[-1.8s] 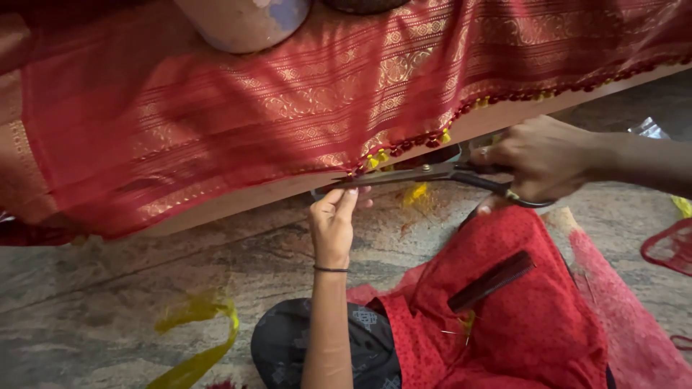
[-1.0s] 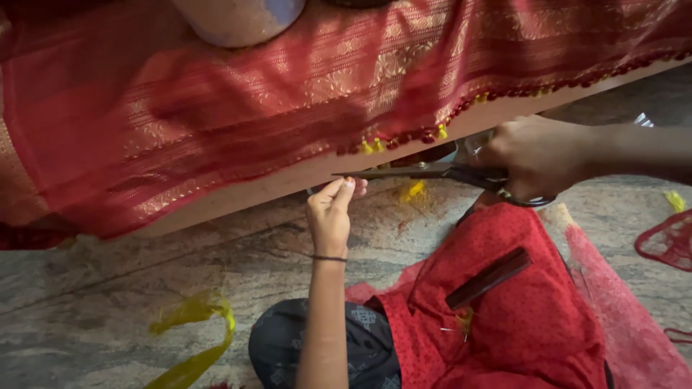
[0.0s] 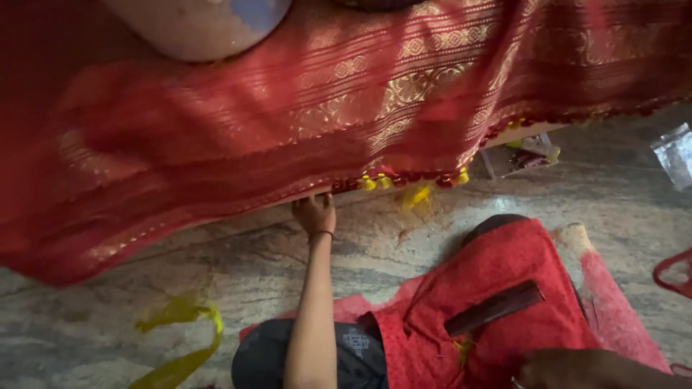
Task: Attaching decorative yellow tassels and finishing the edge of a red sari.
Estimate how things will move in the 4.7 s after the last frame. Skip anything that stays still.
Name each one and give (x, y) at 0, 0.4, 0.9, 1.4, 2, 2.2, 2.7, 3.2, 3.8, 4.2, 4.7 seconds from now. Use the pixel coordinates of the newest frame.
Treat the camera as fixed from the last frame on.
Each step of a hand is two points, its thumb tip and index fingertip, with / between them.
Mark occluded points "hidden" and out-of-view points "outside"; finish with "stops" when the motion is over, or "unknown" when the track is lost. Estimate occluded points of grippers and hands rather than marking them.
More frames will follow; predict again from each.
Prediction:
large black-handled scissors: (483, 368) (480, 388) stops
red sari with gold border and tassels: (314, 119) (314, 119) (283, 111) (293, 107) (303, 111) (313, 111) (308, 112) (315, 104) (318, 101) (306, 98) (318, 106)
left hand: (327, 192)/(310, 187) (318, 189)/(313, 181) (337, 188)/(341, 183) (326, 202)/(331, 203) (323, 199)/(334, 192) (358, 197)/(360, 186) (358, 201)/(357, 187) (347, 194)/(358, 180) (375, 183)/(382, 186) (287, 225)/(325, 186) (293, 225)/(323, 186)

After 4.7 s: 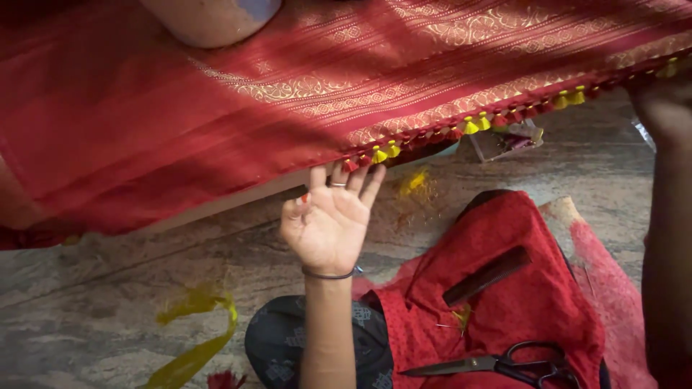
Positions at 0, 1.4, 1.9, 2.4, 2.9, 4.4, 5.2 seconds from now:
bundle of red thread: (653, 247) (653, 247) outside outside (633, 128) (359, 297) (491, 258)
red sari with gold border and tassels: (314, 92) (321, 62) stops
left hand: (298, 199)/(323, 163) (367, 174)/(366, 172) (390, 228)/(389, 223) (526, 212)/(519, 199) (530, 218)/(526, 205) (332, 276)/(327, 271) (361, 298)/(359, 295)
right hand: outside/(659, 17) (632, 244)/(639, 241) (631, 208)/(647, 200) (609, 142)/(606, 136) (636, 109)/(627, 99) (416, 290)/(405, 283) (564, 193)/(555, 189)

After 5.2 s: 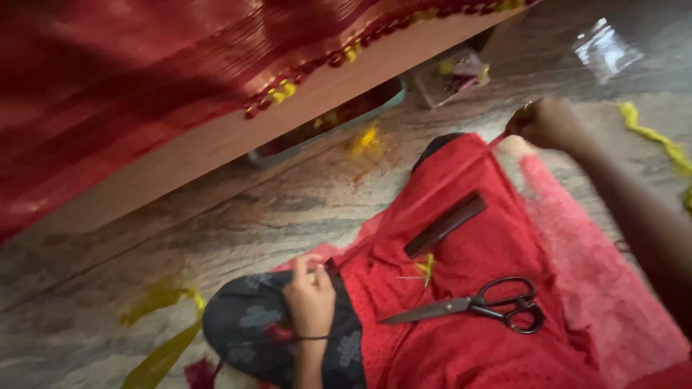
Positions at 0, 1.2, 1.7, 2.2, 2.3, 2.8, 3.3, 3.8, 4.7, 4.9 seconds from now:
dark brown comb: (446, 225) (462, 181) (412, 224) (472, 164) (496, 129) (531, 111) (520, 116) (484, 144) (508, 113) (488, 128)
bundle of red thread: (416, 205) (390, 225) (399, 224) (396, 223) (402, 225) (403, 226) (400, 223) (402, 226) (396, 228) (396, 224)
left hand: (316, 265)/(314, 263) (331, 278)/(331, 267) (332, 284)/(332, 266) (333, 284)/(335, 271) (333, 285)/(335, 272) (332, 284)/(332, 279) (330, 287)/(332, 278) (330, 285)/(330, 280) (330, 283)/(324, 272) (330, 286)/(325, 274)
right hand: (511, 139)/(503, 136) (488, 196)/(472, 179) (438, 231)/(424, 214) (496, 176)/(488, 163) (507, 163)/(503, 151) (521, 147)/(519, 137) (529, 152)/(527, 134) (517, 161)/(512, 146) (518, 140)/(517, 132) (515, 149)/(508, 136)

